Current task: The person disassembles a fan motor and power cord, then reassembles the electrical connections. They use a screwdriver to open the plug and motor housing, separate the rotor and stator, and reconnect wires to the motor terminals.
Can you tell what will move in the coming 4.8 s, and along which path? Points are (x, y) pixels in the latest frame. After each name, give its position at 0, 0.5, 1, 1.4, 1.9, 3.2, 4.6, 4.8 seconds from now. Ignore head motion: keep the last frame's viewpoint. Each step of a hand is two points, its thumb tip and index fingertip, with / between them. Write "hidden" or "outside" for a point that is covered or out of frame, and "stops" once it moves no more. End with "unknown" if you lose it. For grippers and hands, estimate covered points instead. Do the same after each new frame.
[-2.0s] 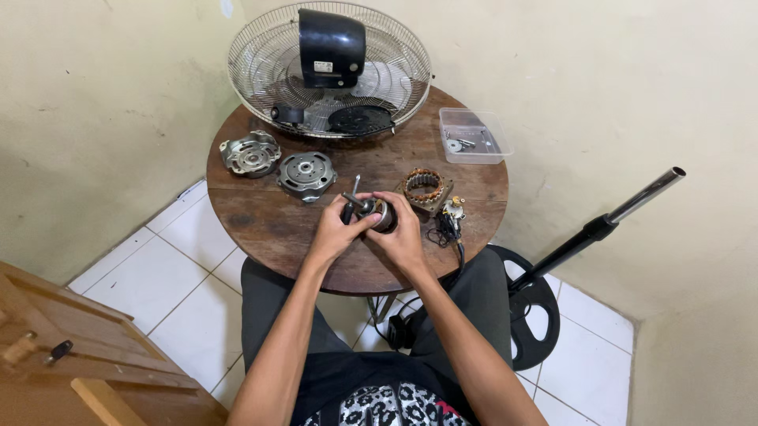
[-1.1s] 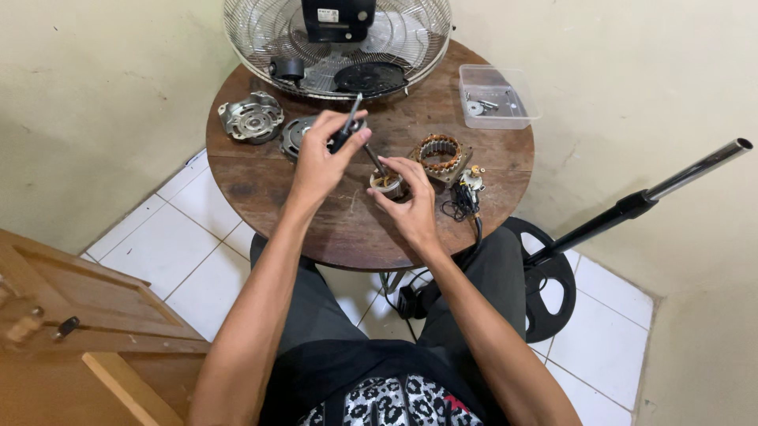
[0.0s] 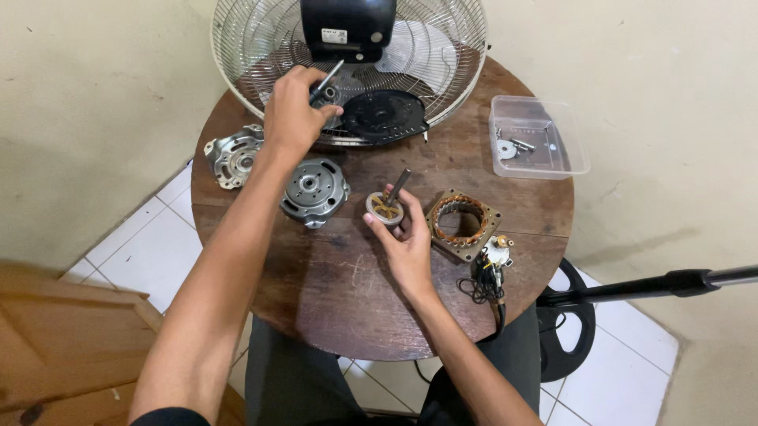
black-handled screwdriver: (323, 82) (329, 91) (316, 74) (333, 143) (391, 195) (381, 206) (377, 183) (382, 188)
motor rotor with shaft: (386, 207) (389, 203) (390, 204) (392, 205) (436, 197) (405, 221) (394, 201) (396, 199)
yellow plastic spoked piece: hidden hidden hidden (405, 197) (459, 195) (413, 223) (462, 220) (460, 217)
left hand: (340, 115)/(325, 84) (334, 122)/(332, 93) (323, 92)/(325, 75) (363, 164)/(358, 146) (421, 215)/(418, 187) (419, 251)/(404, 196) (416, 219)/(386, 185) (416, 215)/(388, 182)
right hand: (369, 219)/(388, 188) (373, 214)/(388, 188) (377, 215)/(389, 193) (414, 200)/(390, 189) (463, 197)/(439, 181) (411, 229)/(417, 196) (470, 218)/(466, 183) (469, 222)/(464, 187)

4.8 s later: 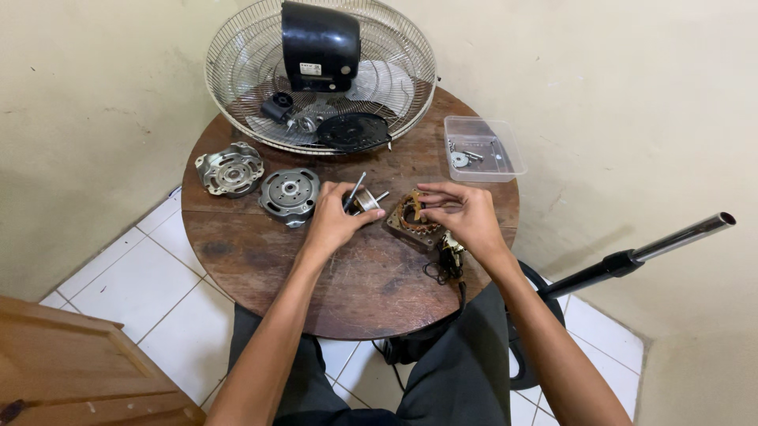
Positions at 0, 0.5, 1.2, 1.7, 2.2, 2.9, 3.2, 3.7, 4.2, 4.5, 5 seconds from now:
black-handled screwdriver: (353, 194) (411, 150) (460, 145) (470, 156) stops
motor rotor with shaft: (365, 202) (336, 171) (336, 171) (336, 171) (336, 171) (336, 171) (336, 171) (336, 171) (334, 175) (340, 175) (325, 188)
yellow plastic spoked piece: (416, 205) (461, 187) (486, 173) (491, 146) (477, 130) (375, 114) (354, 113) (342, 108) stops
copper-wound stator: (416, 221) (416, 221) (416, 221) (416, 221) (416, 221) (416, 221) (416, 221) (424, 217) (424, 212) (429, 198) (425, 179)
left hand: (383, 215)/(358, 190) (417, 160)/(414, 142) (473, 142)/(471, 130) (497, 144)/(501, 130) (483, 136)/(482, 122) (370, 106)/(373, 94) (336, 115)/(343, 95) (341, 188)/(330, 167) (341, 210)/(348, 183) (353, 214)/(356, 190) (385, 204)/(385, 177)
right hand: (426, 213)/(420, 184) (468, 191)/(468, 172) (493, 177)/(496, 162) (506, 153)/(505, 142) (509, 147)/(506, 140) (404, 138)/(397, 122) (384, 147)/(375, 131) (418, 228)/(436, 185) (418, 240)/(445, 192) (425, 207)/(450, 196) (433, 168)/(439, 174)

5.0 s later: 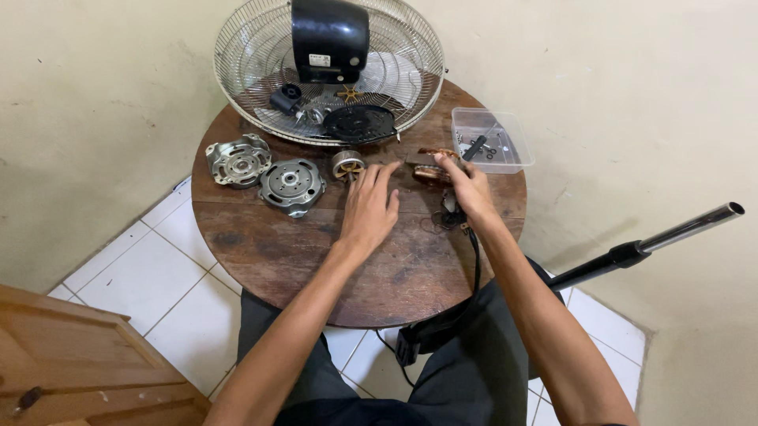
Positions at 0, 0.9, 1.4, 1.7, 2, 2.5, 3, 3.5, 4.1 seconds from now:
copper-wound stator: (435, 167) (413, 167) (421, 178) stops
black fan control box: (409, 346) (409, 346) (439, 362) (486, 368) (529, 347) (481, 254) (500, 176) (460, 140) (587, 165)
black power cord: (476, 263) (469, 255) (486, 272) (514, 218) (543, 168) (509, 116) (564, 98) (572, 202) (646, 75)
left hand: (395, 192)/(394, 165) (408, 206)/(408, 182) (491, 237)/(492, 241) (484, 135)/(501, 146) (511, 213)/(511, 206) (501, 82)/(500, 95) (507, 191)/(492, 145) (471, 127)/(457, 101) (588, 175)/(586, 138)
right hand: (442, 156)/(446, 164) (458, 251)/(469, 244) (499, 191)/(466, 201) (522, 205)/(498, 230) (572, 93)/(542, 111) (522, 181)/(472, 190) (542, 110)/(520, 122) (565, 219)/(553, 242) (658, 23)/(606, 39)

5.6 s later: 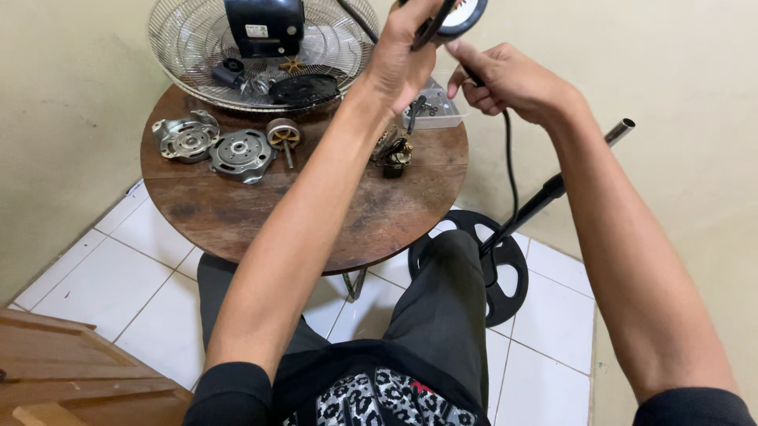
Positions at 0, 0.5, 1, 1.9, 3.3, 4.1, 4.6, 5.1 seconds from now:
black fan control box: (459, 14) hidden hidden outside (343, 22) stops
black power cord: (507, 124) (480, 65) outside (364, 106) (313, 62) (306, 55) stops
white power plug: hidden (520, 204) (563, 197) (434, 114) (346, 161) (345, 180) (352, 185) (364, 170)
black plastic motor housing: (264, 26) (264, 26) (264, 26) outside (260, 10) stops
right hand: (451, 58)/(458, 103) (511, 142)/(516, 164) (541, 83)/(535, 128) (407, 36)/(390, 41) (372, 107)/(381, 89) (355, 185)/(358, 160) (354, 191)/(357, 165) (372, 173)/(376, 147)

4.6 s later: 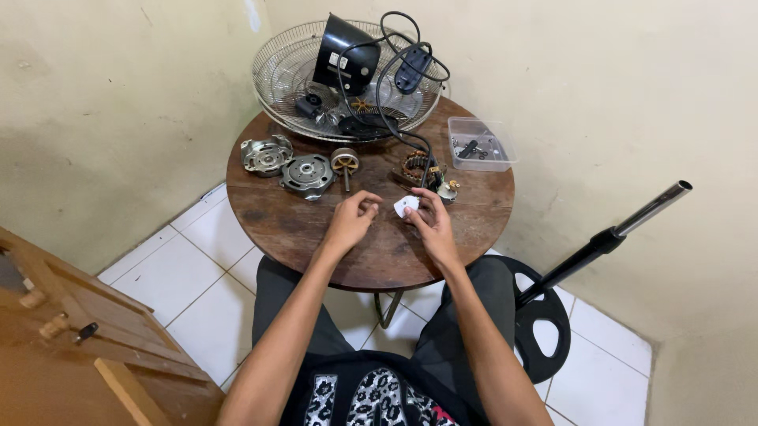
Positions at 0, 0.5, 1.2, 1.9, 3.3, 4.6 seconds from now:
black-handled screwdriver: (469, 148) (469, 148) hidden hidden (376, 188) (388, 211)
white power plug: (406, 206) (420, 194) (492, 178) (491, 181) (413, 196) (410, 201)
left hand: (376, 207)/(378, 201) (397, 182)/(402, 175) (491, 139)/(481, 134) (473, 151)/(472, 150) (377, 195)/(380, 184) (387, 215)/(395, 204)
right hand: (408, 211)/(413, 190) (426, 198)/(432, 176) (502, 174)/(493, 164) (502, 176)/(492, 166) (406, 204)/(427, 174) (405, 212)/(412, 191)

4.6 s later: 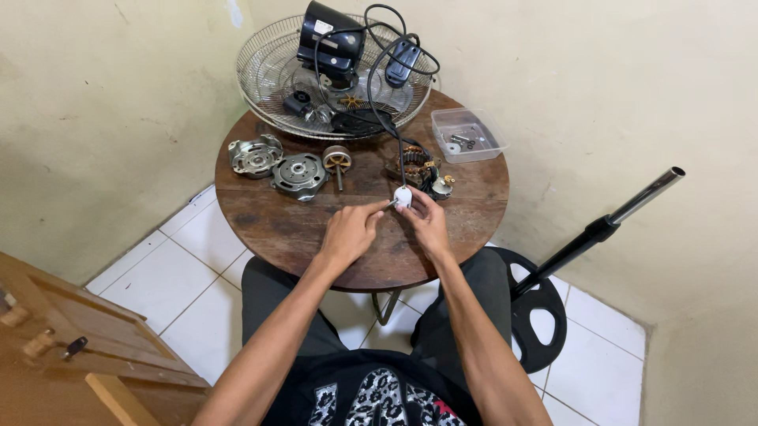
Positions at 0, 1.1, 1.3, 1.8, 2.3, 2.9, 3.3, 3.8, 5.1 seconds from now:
black-handled screwdriver: (381, 208) (365, 194) (370, 197) (362, 189) (358, 187) (360, 184) (359, 183) (361, 181) (353, 204)
left hand: (380, 212)/(388, 201) (358, 189)/(361, 186) (351, 180)/(353, 190) (341, 172)/(344, 172) (334, 166)/(342, 178) (338, 165)/(348, 170) (344, 162)/(350, 166) (349, 156)/(349, 160) (360, 210)/(363, 197)

